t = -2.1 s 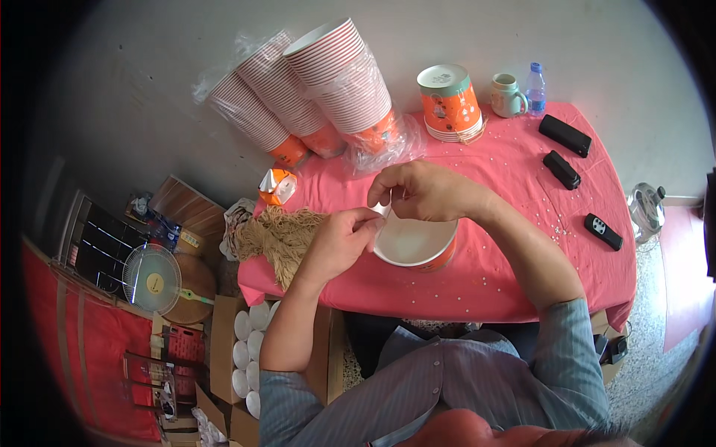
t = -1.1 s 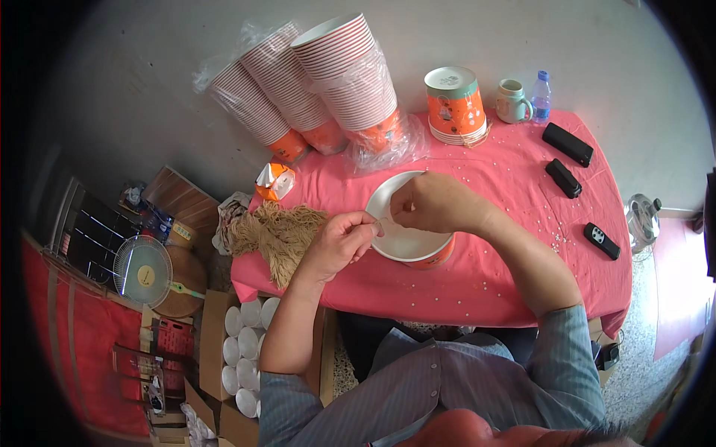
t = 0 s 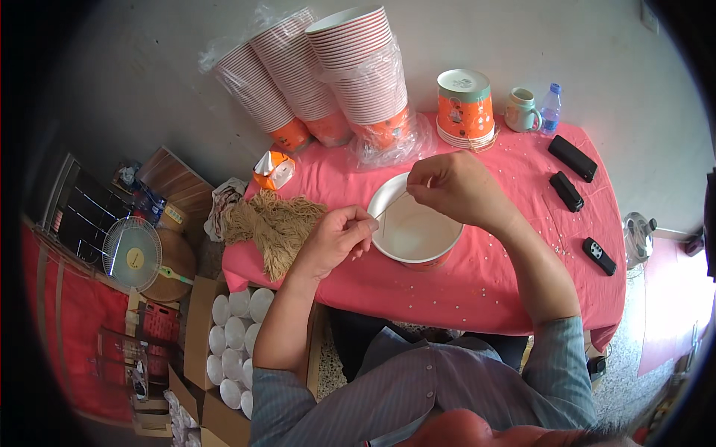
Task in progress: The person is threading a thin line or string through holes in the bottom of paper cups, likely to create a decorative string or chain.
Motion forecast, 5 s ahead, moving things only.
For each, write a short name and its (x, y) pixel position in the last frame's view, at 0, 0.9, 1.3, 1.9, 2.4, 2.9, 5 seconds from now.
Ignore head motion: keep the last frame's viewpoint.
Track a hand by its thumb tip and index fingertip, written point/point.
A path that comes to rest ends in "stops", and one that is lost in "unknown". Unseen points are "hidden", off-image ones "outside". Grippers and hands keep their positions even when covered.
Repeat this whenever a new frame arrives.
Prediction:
piece of tan twine: (392, 205) (375, 225) (372, 226) (389, 228) (379, 226) (383, 228) (389, 237)
left hand: (376, 222)/(377, 230) (382, 230)/(384, 232) (381, 227)/(381, 223) (382, 233)/(387, 231) (367, 224)/(376, 225) (375, 231)/(378, 235) (382, 242)/(386, 243)
right hand: (418, 190)/(416, 187) (386, 226)/(380, 221) (383, 225)/(377, 223) (389, 223)/(383, 220) (392, 225)/(386, 222) (394, 220)/(387, 216) (400, 239)/(395, 234)

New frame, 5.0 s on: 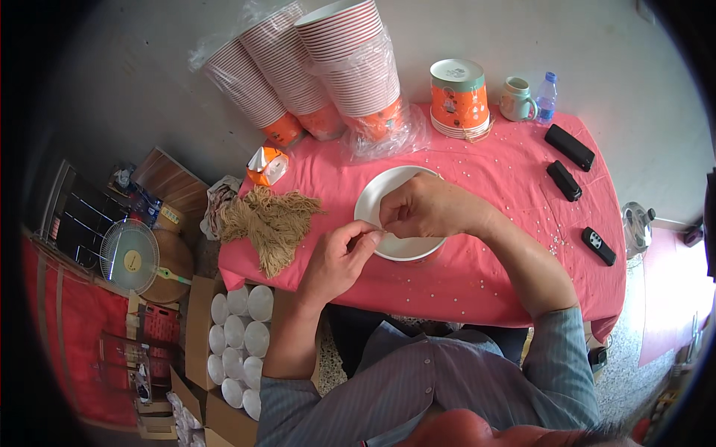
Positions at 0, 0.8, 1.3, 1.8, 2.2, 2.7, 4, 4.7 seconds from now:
orange paper bucket: (402, 217) (405, 216) (406, 214) (409, 219) (409, 209) (410, 212) (420, 214) (415, 207)
piece of tan twine: (383, 230) (380, 226) (398, 213) (397, 193) (405, 176) (370, 222) (375, 233) (417, 196)
left hand: (376, 235)/(380, 237) (355, 231)/(369, 226) (344, 228)/(351, 222) (395, 206)/(392, 202) (356, 220)/(355, 216) (363, 231)/(367, 225) (374, 237)/(383, 230) (373, 236)/(376, 231)
right hand: (394, 231)/(389, 226) (405, 230)/(401, 226) (418, 201)/(408, 195) (410, 189)/(398, 184) (439, 150)/(432, 149) (378, 235)/(366, 215) (377, 228)/(374, 222) (445, 161)/(434, 156)

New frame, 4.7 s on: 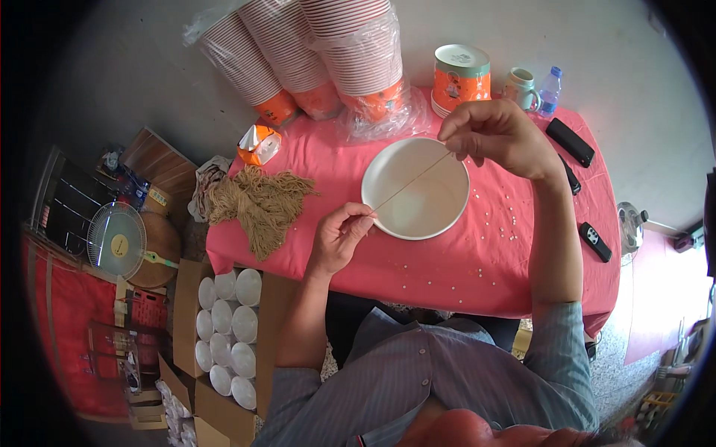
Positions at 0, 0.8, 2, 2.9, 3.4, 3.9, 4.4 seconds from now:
orange paper bucket: (416, 191) (419, 197) (410, 191) (466, 67) (463, 51) (462, 65) (460, 75)
piece of tan twine: (420, 179) (395, 229) (413, 232) hidden hidden hidden hidden
left hand: (370, 219)/(374, 215) (376, 236)/(377, 214) (388, 223)/(385, 216) (353, 238)/(351, 231) (357, 244)/(357, 238) stops
right hand: (452, 145)/(442, 139) (430, 239)/(420, 236) (448, 259)/(434, 239) (522, 75)/(518, 56) (495, 36)/(492, 41) (489, 48)/(488, 57) (488, 56)/(488, 65)

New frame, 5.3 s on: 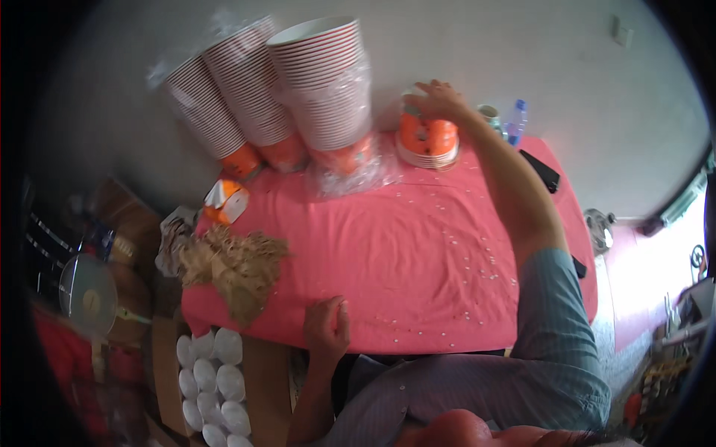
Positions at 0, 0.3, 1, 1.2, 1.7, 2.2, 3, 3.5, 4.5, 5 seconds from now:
orange paper bucket: (313, 32) (313, 32) (312, 34) (312, 34) (310, 20) (319, 36) (381, 239) (379, 243) (401, 250) (401, 250)
piece of tan twine: hidden hidden hidden hidden hidden hidden hidden (251, 238) (394, 277) (383, 291)
left hand: (344, 306)/(342, 299) (345, 312)/(342, 304) (346, 307)/(343, 298) (347, 307)/(344, 299) (346, 308)/(344, 301) (343, 307)/(341, 300) (269, 245)/(267, 240) (262, 228)/(259, 228) (387, 283)/(391, 279) (376, 290)/(374, 274)
right hand: (411, 103)/(415, 86) (416, 112)/(405, 100) (326, 32)/(327, 34) (327, 32)/(325, 31) (325, 2)/outside outside (427, 260)/(416, 247) (420, 260)/(416, 256) (389, 263)/(384, 276) (392, 286)/(387, 286)

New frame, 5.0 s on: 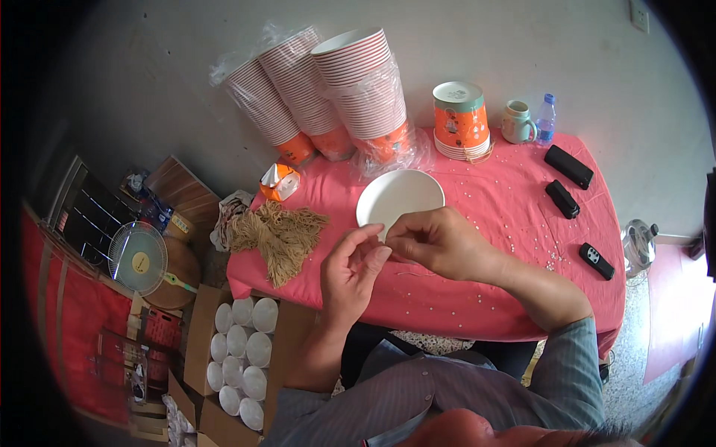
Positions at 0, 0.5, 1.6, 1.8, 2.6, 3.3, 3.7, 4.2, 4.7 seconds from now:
orange paper bucket: (401, 208) (401, 208) (392, 208) (382, 211) (380, 220) (381, 220) (378, 220) (376, 223) (386, 217)
piece of tan twine: (387, 248) (396, 238) (469, 231) (473, 238) (401, 212) (402, 210) (449, 245) (448, 243) (418, 201)
left hand: (381, 246)/(382, 233) (385, 216)/(385, 228) (420, 223)/(411, 219) (381, 227)/(381, 220) (383, 246)/(380, 240) (394, 244)/(388, 239) (392, 221)/(393, 211) (403, 213)/(401, 212) (382, 189)/(378, 188)
right hand: (394, 244)/(392, 245) (410, 224)/(405, 221) (450, 167)/(449, 169) (435, 179)/(436, 180) (409, 217)/(407, 211) (410, 215)/(411, 211) (416, 213)/(416, 209) (419, 214)/(416, 211) (432, 199)/(429, 192)

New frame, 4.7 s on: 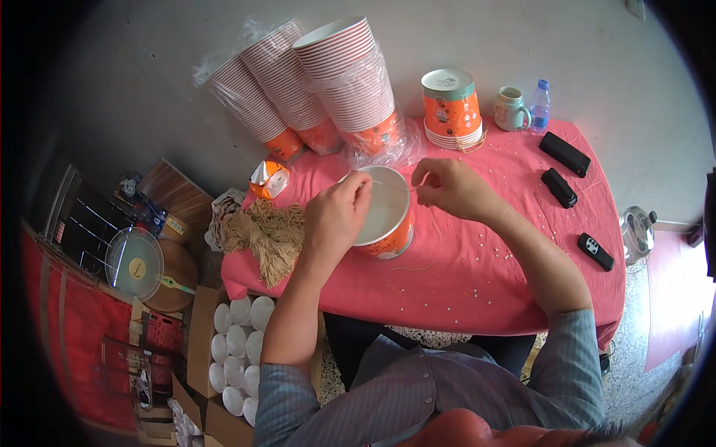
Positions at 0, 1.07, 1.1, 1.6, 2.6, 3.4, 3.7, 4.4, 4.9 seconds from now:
piece of tan twine: (407, 194) (413, 168) (414, 168) (431, 189) (422, 206) (421, 213) (420, 218) (424, 213) (425, 212)
left hand: (370, 184)/(365, 183) (408, 174)/(412, 181) (406, 173)/(411, 180) (427, 204)/(427, 208) (406, 182)/(410, 190) (412, 189)/(415, 198) (410, 197)/(417, 202) (404, 196)/(412, 201) (399, 193)/(405, 203)
right hand: (423, 192)/(419, 185) (420, 168)/(415, 162) (422, 167)/(416, 159) (432, 154)/(422, 142) (432, 180)/(428, 177) (436, 208)/(436, 205) (421, 196)/(419, 194) (412, 188)/(408, 186) (418, 197)/(414, 194)

